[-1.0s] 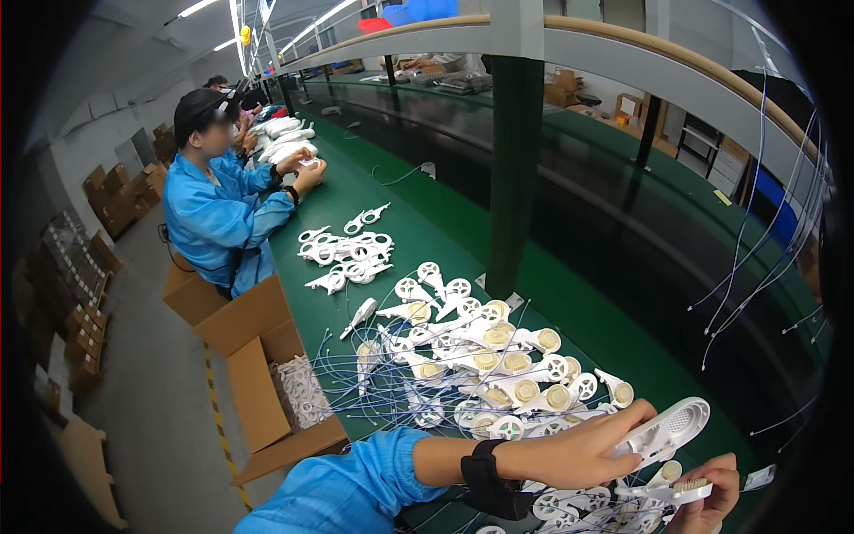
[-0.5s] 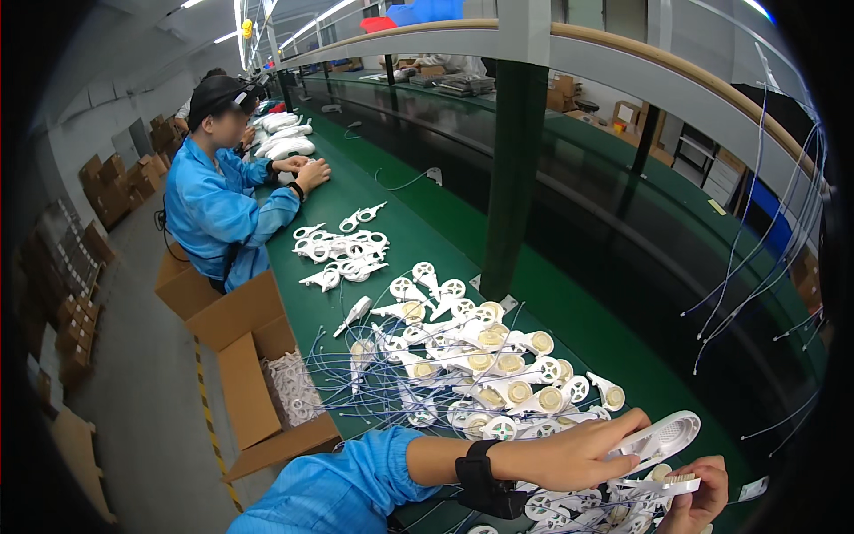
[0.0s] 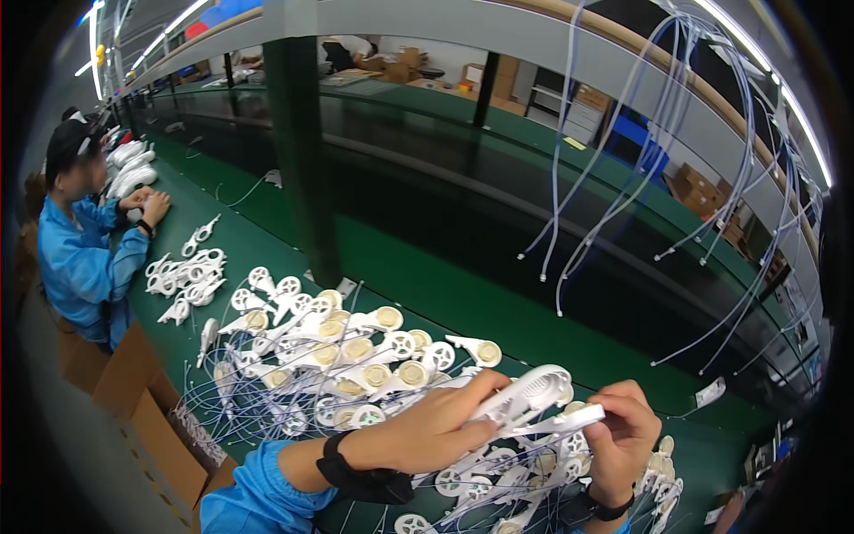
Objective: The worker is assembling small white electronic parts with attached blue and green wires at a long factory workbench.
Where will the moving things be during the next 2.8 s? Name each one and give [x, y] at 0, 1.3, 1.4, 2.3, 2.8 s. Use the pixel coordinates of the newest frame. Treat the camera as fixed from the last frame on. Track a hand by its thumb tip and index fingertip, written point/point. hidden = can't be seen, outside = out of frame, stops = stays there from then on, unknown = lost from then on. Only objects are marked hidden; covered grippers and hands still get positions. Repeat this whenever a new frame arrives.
white oblong plastic shell: [524, 399] [524, 407] [524, 407] [530, 420] [524, 430]
white round-headed insert with wires: [563, 422] [540, 413] [540, 413] [544, 432] hidden
left hand: [498, 424]/[505, 389] [498, 448]/[511, 401] [500, 447]/[513, 400] [505, 447]/[521, 415] [507, 459]/[516, 424]
right hand: [580, 424]/[592, 400] [549, 418]/[566, 394] [550, 419]/[566, 395] [539, 431]/[555, 395] [528, 438]/[536, 417]

